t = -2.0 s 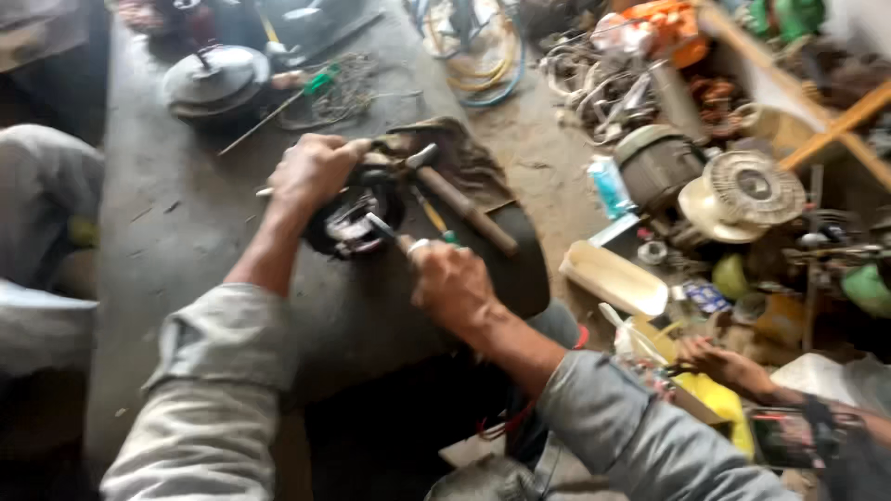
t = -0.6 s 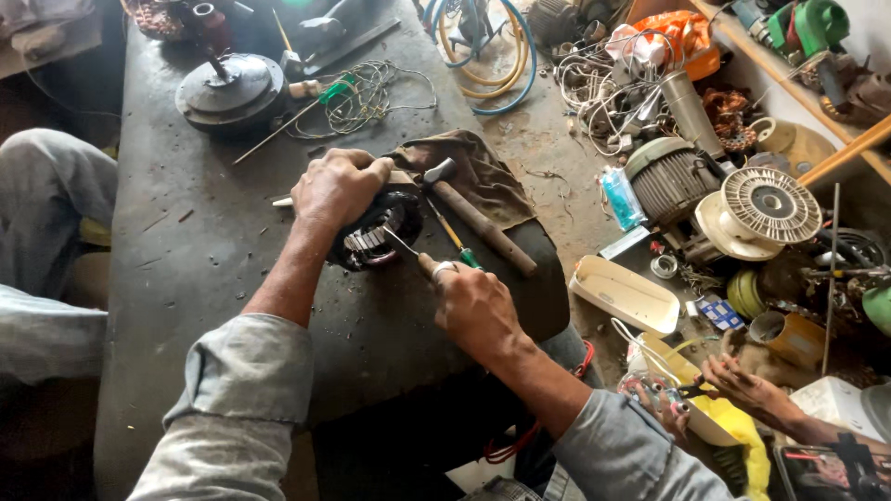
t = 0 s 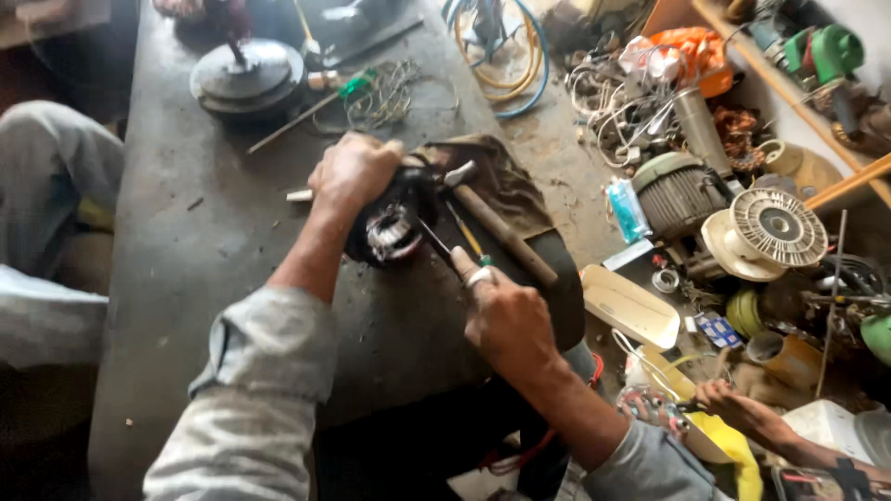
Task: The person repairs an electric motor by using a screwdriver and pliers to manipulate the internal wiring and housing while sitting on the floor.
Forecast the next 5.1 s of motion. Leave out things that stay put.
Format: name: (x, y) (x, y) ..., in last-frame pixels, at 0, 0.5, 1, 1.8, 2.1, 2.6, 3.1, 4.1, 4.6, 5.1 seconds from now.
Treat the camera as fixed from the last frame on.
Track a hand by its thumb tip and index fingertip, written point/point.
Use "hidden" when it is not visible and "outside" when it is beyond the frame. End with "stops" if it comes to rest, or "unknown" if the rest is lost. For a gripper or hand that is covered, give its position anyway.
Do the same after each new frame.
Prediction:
flat dark metal blade: (439, 244) (418, 252) (426, 232) (428, 240) (409, 230) (423, 234) (412, 240) (560, 229) (429, 245) (426, 255)
left hand: (393, 151)/(381, 154) (397, 155)/(374, 156) (413, 158)/(389, 156) (425, 156)/(404, 157) (419, 158)/(393, 154) (419, 156)/(401, 156) (406, 150)/(383, 150) (384, 156)/(386, 170) (404, 159)/(390, 165) (397, 165)/(390, 169)
right hand: (474, 303)/(452, 256) (458, 298)/(433, 252) (455, 274)/(434, 235) (448, 274)/(437, 261) (445, 298)/(431, 260) (451, 278)/(443, 257) (444, 285)/(427, 251) (573, 282)/(587, 251) (473, 279)/(450, 250) (463, 282)/(447, 258)

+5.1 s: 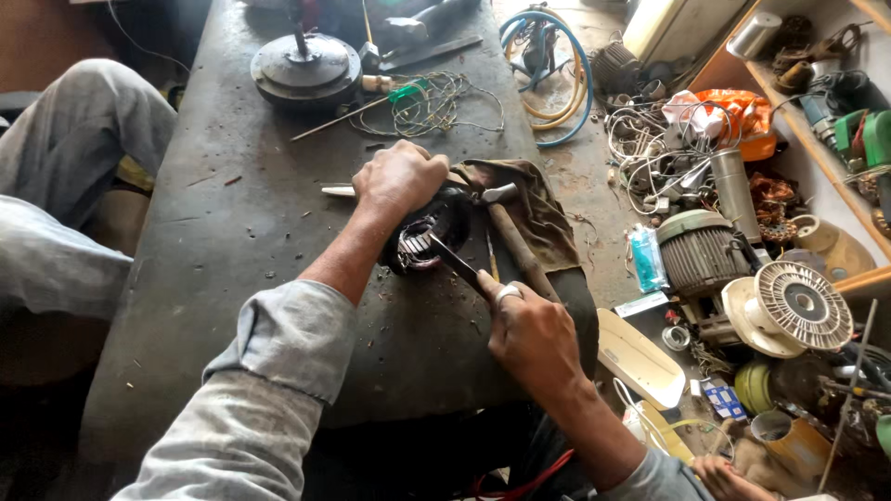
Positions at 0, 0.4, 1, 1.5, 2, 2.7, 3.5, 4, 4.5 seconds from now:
black ring-shaped motor stator: (429, 231) (426, 230) (424, 229) (425, 222) (435, 222) (425, 226) (420, 217) (413, 238) (398, 209)
flat dark metal blade: (458, 264) (454, 257) (446, 253) (454, 245) (444, 240) (459, 251) (433, 229) (434, 255) (410, 218)
left hand: (441, 164)/(431, 166) (438, 163)/(426, 165) (447, 162)/(433, 161) (446, 151)/(431, 153) (453, 155)/(435, 152) (448, 156)/(432, 159) (452, 160)/(436, 158) (443, 148)/(419, 152) (435, 160)/(409, 157)
right hand: (493, 300)/(480, 272) (492, 294)/(472, 266) (484, 295)/(469, 260) (494, 294)/(475, 258) (474, 302)/(465, 261) (505, 301)/(483, 266) (468, 300)/(461, 258) (464, 319)/(464, 269) (429, 276)/(427, 248)

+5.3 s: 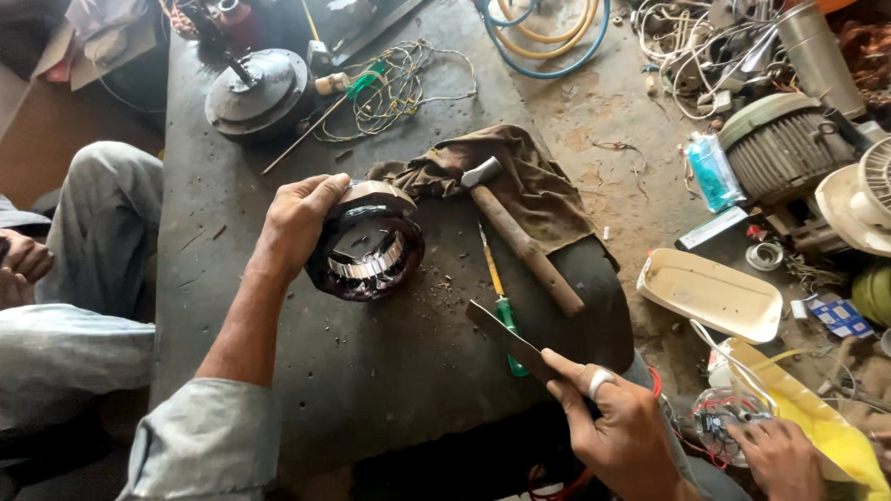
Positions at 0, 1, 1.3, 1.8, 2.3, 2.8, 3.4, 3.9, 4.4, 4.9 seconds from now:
black ring-shaped motor stator: (365, 245) (389, 247) (399, 244) (400, 238) (393, 236) (376, 222) (392, 243) (370, 248) (376, 271) (379, 265)
flat dark metal blade: (518, 348) (514, 304) (489, 272) (525, 318) (518, 326) (454, 308) stops
green-handled screwdriver with yellow shaft: (501, 298) (501, 298) (501, 298) (501, 298) (501, 298) (501, 298) (501, 298) (501, 298) (450, 320) (477, 392)
left hand: (342, 177)/(357, 189) (377, 188)/(379, 186) (397, 179)/(390, 178) (400, 174)/(391, 174) (401, 178)/(392, 174) (327, 210)/(301, 173) (404, 248)/(407, 198) (392, 256)/(381, 185) (410, 242)/(385, 199) (400, 215)/(400, 198)
right hand: (555, 386)/(550, 350) (567, 359)/(557, 323) (538, 318)/(524, 288) (568, 363)/(566, 329) (557, 348)/(555, 317) (577, 339)/(583, 340) (540, 403)/(550, 401) (529, 371)/(535, 365) (482, 353)/(478, 307) (516, 406)/(520, 369)

